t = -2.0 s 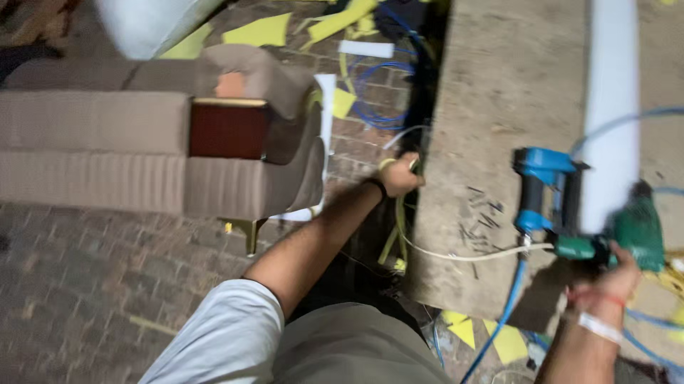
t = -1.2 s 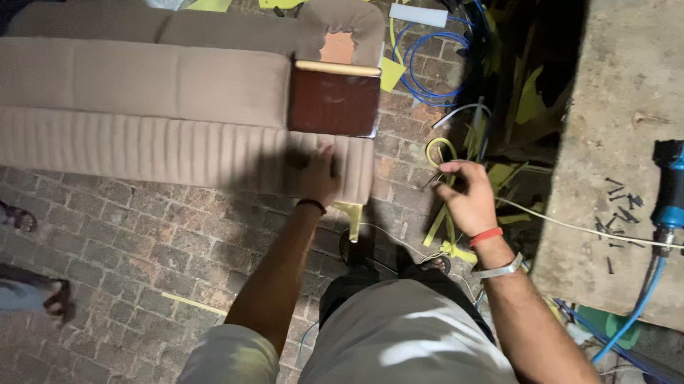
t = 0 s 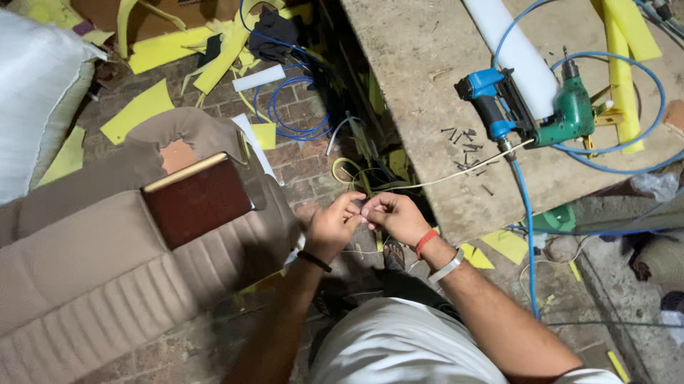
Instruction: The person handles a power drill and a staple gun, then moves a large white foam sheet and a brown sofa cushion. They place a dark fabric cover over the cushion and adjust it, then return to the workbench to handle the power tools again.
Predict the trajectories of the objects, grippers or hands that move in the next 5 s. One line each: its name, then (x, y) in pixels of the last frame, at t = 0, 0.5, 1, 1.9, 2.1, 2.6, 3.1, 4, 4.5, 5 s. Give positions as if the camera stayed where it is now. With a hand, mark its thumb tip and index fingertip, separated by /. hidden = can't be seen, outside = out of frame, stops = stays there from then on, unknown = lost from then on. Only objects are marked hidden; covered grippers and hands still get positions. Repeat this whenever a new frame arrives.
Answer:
brown upholstered sofa: (107, 251) (107, 251) (107, 251) (107, 251) (107, 251) (107, 251) (47, 301) (106, 278) (63, 293) (84, 289)
left hand: (361, 218)/(362, 197) (386, 189)/(380, 181) (336, 201)/(336, 195) (267, 252)/(268, 249) (238, 267)/(238, 263) (225, 250)/(185, 246) (216, 235)/(171, 248) (176, 268)/(150, 301) (189, 319)/(162, 353) (191, 346)/(165, 378)
right hand: (367, 214)/(365, 213) (474, 128)/(470, 128) (428, 132)/(423, 134) (323, 165)/(319, 168) (294, 179)/(290, 183) (265, 166)/(261, 168) (193, 142)/(190, 145) (125, 151)/(126, 164) (129, 189)/(119, 200) (128, 209)/(117, 220)

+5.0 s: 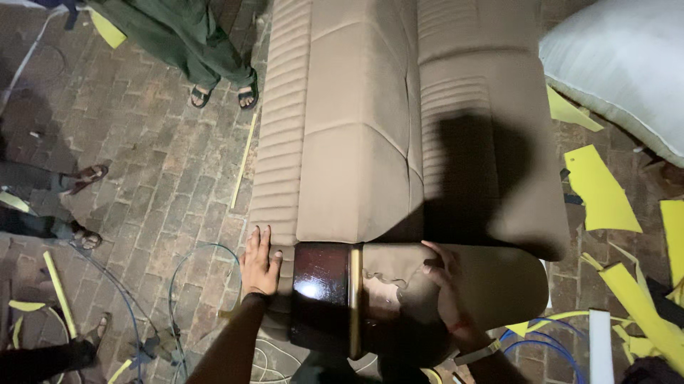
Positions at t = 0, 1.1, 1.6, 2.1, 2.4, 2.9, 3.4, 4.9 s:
brown upholstered sofa: (401, 139) (346, 124) (358, 105) (375, 124) (375, 119) (379, 113) (374, 103) (344, 104)
left hand: (281, 252)/(267, 225) (317, 272)/(282, 245) (319, 275)/(264, 238) (306, 266)/(252, 234) (293, 250)/(247, 240) (280, 252)/(238, 244) (272, 250)/(233, 246) (429, 243)/(414, 214)
right hand: (429, 271)/(425, 245) (316, 245)/(314, 235) (355, 250)/(355, 233) (466, 230)/(484, 207) (493, 238)/(512, 217) (488, 246)/(505, 229) (498, 216)/(515, 193) (423, 203)/(424, 180)

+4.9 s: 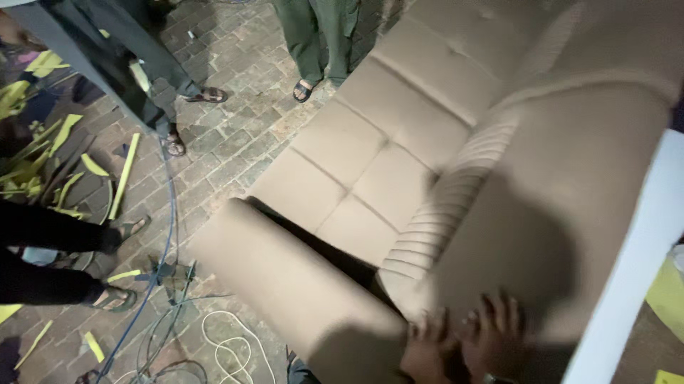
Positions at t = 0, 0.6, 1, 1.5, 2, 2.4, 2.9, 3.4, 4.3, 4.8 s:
brown upholstered sofa: (449, 176) (424, 173) (441, 181) (471, 186) (329, 154) stops
large white foam sheet: (639, 267) (639, 267) (639, 267) (639, 267) (639, 267) (639, 267) (639, 267) (639, 267) (648, 269) outside
left hand: (448, 354)/(452, 318) (416, 309)/(424, 286) (459, 301)/(444, 252) (456, 285)/(472, 242) outside outside/(680, 292) outside/(674, 337) (620, 352)/(607, 350) (631, 379)/(617, 372) (640, 346)/(612, 330)
right hand: (467, 314)/(481, 293) (415, 269)/(437, 249) (469, 293)/(477, 277) outside/(619, 380) outside outside outside (610, 309)/(604, 303) (609, 296)/(606, 295) outside

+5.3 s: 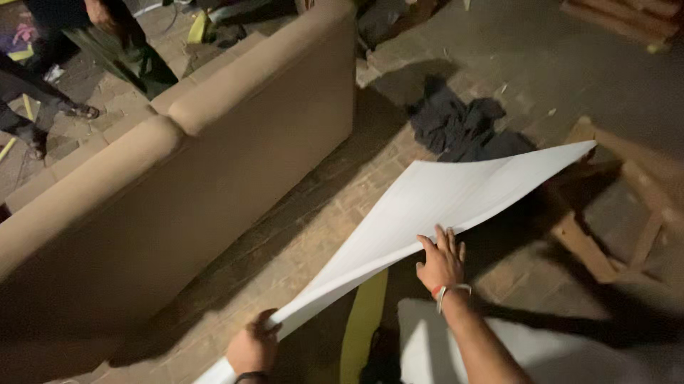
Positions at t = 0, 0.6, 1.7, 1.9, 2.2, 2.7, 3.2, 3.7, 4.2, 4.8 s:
large white foam sheet: (401, 224) (394, 147) outside outside outside outside (463, 10) stops
left hand: (277, 325)/(274, 311) (286, 156)/(274, 149) outside outside outside outside outside/(461, 2) (483, 7)/(471, 14) (475, 7)/(464, 15) outside
right hand: (417, 262)/(422, 232) (427, 79)/(430, 68) outside outside outside outside outside outside outside outside

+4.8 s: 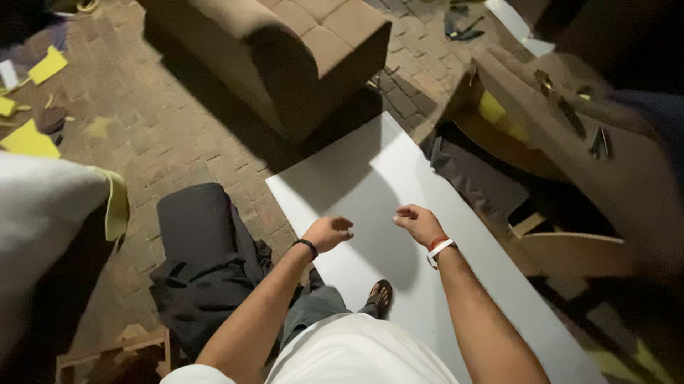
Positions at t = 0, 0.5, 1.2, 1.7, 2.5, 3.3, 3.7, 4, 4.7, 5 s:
brown upholstered sofa: (273, 53) (273, 53) (273, 53) outside outside outside outside outside (259, 91) (259, 91)
left hand: (351, 235)/(349, 224) (343, 200)/(340, 192) (304, 88)/(293, 86) (263, 59)/(233, 67) (268, 81)/(259, 88) (138, 94)/(142, 102) (118, 111)/(126, 114) (166, 143)/(168, 147) (325, 120)/(330, 122) (393, 121)/(396, 124)
right hand: (395, 219)/(397, 212) (374, 186)/(375, 180) (332, 92)/(333, 89) (273, 48)/(260, 27) (278, 56)/(260, 18) (140, 65)/(133, 33) (157, 93)/(136, 70) (183, 94)/(176, 89) (391, 128)/(398, 130) (463, 146)/(469, 150)

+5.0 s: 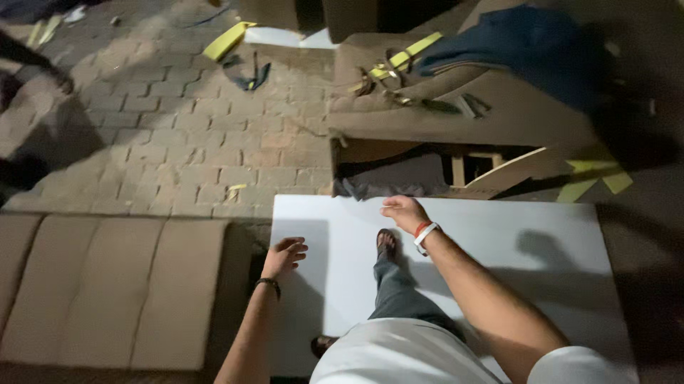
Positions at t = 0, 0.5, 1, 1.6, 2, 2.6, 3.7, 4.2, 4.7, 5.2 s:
large tailor's scissors: (422, 102) (422, 102) (416, 102) (315, 167) (191, 265) (173, 320) hidden hidden hidden hidden
metal staple strips: (471, 105) (481, 81) (478, 94) (373, 116) (224, 205) (154, 270) hidden hidden hidden hidden
left hand: (303, 241)/(306, 237) (385, 160)/(383, 156) (427, 118)/(425, 105) (326, 166)/(321, 172) (202, 251)/(192, 266) (191, 314)/(183, 329) (283, 186)/(281, 184) (334, 141)/(333, 140) (360, 123)/(353, 114) (382, 109)/(374, 93)
right hand: (378, 208)/(380, 201) (453, 114)/(477, 89) (471, 113)/(480, 104) (375, 137)/(376, 137) (244, 218)/(244, 216) (180, 274)/(181, 266) (381, 107)/(391, 100) (423, 107)/(433, 106) (412, 117)/(422, 116) (402, 117)/(411, 108)

